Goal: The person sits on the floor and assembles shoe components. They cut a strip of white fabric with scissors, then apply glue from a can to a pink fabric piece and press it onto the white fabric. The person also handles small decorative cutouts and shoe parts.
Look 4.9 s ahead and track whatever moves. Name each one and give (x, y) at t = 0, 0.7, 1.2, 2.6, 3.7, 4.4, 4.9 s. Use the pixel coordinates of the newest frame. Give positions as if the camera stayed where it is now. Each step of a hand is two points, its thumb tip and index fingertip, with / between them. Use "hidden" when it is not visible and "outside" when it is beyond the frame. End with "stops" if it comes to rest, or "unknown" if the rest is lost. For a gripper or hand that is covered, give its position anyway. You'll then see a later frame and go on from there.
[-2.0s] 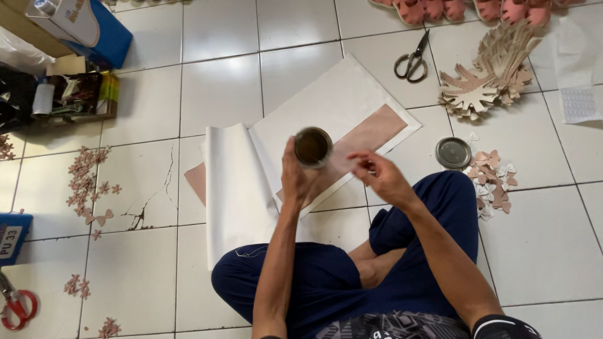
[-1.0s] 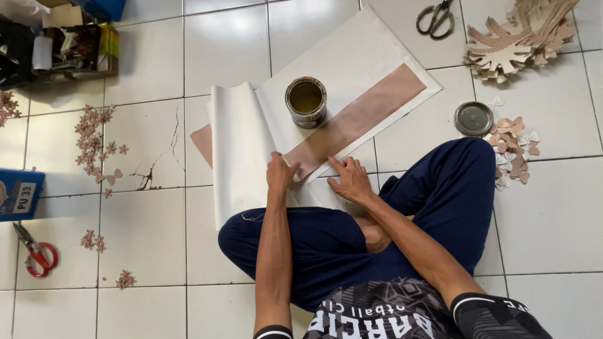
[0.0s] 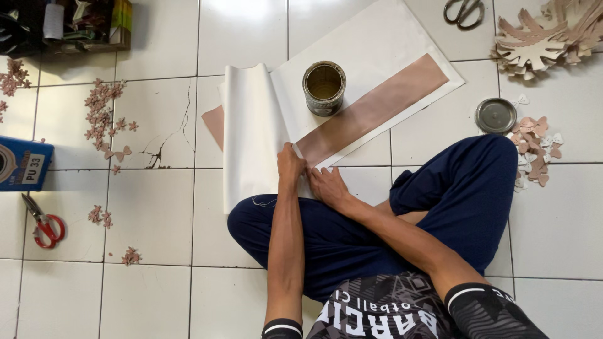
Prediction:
open metal glue can: (324, 88) (324, 88) (324, 88) (324, 88) (337, 99) (353, 113) (341, 112)
left hand: (302, 158)/(292, 146) (301, 158)/(292, 147) (318, 185)/(310, 186) (298, 152)/(294, 138) (343, 122)/(322, 87) (354, 143)/(351, 109) (345, 136)/(327, 101)
right hand: (314, 182)/(310, 168) (342, 163)/(341, 152) (343, 165)/(338, 150) (328, 172)/(320, 158) (354, 108)/(349, 91) (354, 140)/(350, 131) (371, 141)/(360, 128)

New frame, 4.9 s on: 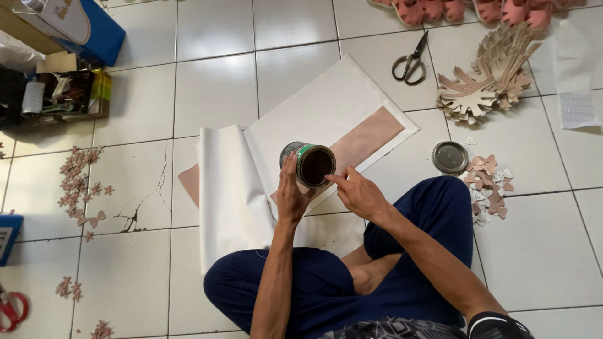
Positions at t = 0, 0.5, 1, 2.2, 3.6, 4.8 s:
open metal glue can: (310, 165) (305, 131) (302, 127) (302, 127) (302, 127) (317, 139)
left hand: (317, 185)/(295, 156) (318, 149)/(283, 123) (308, 169)/(280, 150) (319, 183)/(313, 174) (315, 176)/(302, 165) (325, 159)/(307, 125)
right hand: (340, 189)/(329, 179) (403, 143)/(397, 124) (382, 131)/(381, 112) (367, 146)/(363, 130) (359, 140)/(355, 127) (339, 159)/(329, 147)

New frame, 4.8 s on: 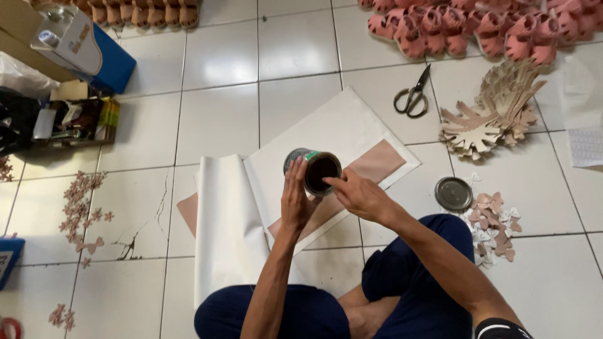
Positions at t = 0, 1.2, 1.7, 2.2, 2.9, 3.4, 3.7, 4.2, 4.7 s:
open metal glue can: (316, 171) (289, 163) (289, 163) (289, 163) (289, 163) (289, 163) (289, 163) (302, 174) (312, 185)
left hand: (323, 193)/(305, 160) (290, 221)/(280, 220) (286, 219)/(279, 219) (286, 221)/(280, 221) (286, 222)/(280, 220) (287, 222)/(282, 221) (289, 222)/(278, 212) (313, 195)/(285, 165) (324, 208)/(300, 178)
right hand: (338, 194)/(327, 181) (362, 180)/(356, 163) (352, 183)/(349, 167) (359, 177)/(360, 161) (355, 182)/(356, 167) (352, 180)/(348, 168) (337, 184)/(331, 177) (313, 186)/(299, 176) (319, 197)/(311, 189)

